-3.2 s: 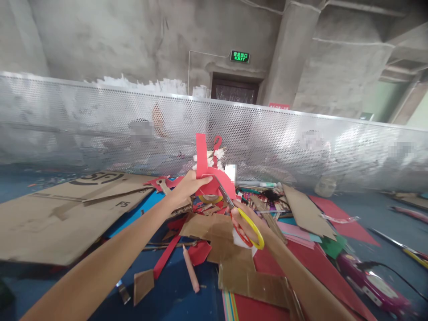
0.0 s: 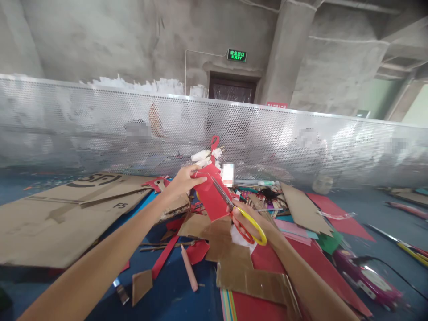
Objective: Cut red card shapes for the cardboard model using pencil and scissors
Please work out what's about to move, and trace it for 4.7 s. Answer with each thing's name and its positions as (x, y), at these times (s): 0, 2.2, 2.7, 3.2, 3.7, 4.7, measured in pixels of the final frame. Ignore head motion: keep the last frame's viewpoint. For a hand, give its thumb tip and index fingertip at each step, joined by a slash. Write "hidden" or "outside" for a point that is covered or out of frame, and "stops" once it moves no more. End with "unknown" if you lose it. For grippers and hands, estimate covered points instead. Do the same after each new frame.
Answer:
scissors with yellow and red handles: (241, 217) (238, 217) (238, 217) (237, 217) (237, 217) (243, 205)
red card with hexagon outline: (213, 192) (213, 193) (213, 193) (215, 194) (212, 199) (220, 200)
left hand: (207, 178)/(206, 173) (208, 179)/(207, 177) (209, 180)/(208, 179) (213, 184)/(212, 183) (213, 185)/(213, 185) (230, 196)/(224, 202)

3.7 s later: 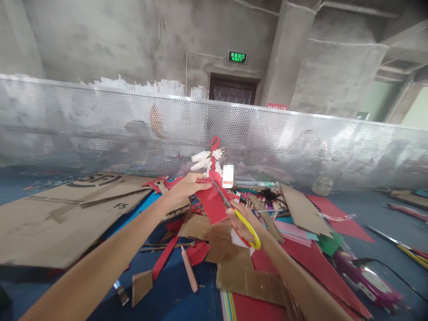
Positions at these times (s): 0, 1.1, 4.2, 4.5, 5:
scissors with yellow and red handles: (237, 218) (244, 206) (237, 217) stops
red card with hexagon outline: (212, 200) (221, 201) (207, 182) stops
left hand: (214, 186)/(213, 186) (230, 197)/(224, 203) (212, 183)/(211, 187) (212, 182)/(211, 187) (214, 182)/(212, 190)
right hand: (225, 209)/(233, 218) (230, 202)/(238, 199) (226, 206)/(225, 212) stops

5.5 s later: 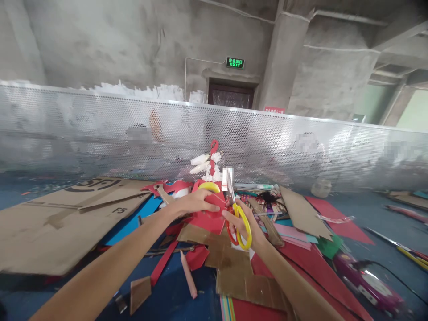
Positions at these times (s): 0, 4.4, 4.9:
red card with hexagon outline: (214, 204) (203, 190) (203, 191)
left hand: (217, 208)/(214, 204) (210, 189)/(208, 195) (209, 192)/(207, 196)

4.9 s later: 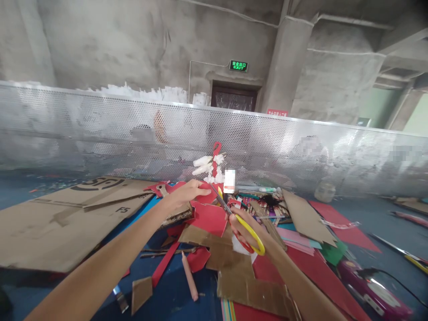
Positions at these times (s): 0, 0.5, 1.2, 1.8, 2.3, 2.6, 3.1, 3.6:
red card with hexagon outline: (205, 193) (203, 190) (207, 198) (198, 242) (198, 248) (199, 251) (212, 227) (212, 228)
small red card hexagon: (198, 259) (198, 259) (198, 259) (198, 259) (199, 260) (200, 260) (209, 233) (212, 231)
left hand: (212, 193)/(209, 197) (209, 187)/(209, 187) (216, 201)/(215, 201) (198, 254)/(205, 245) unknown

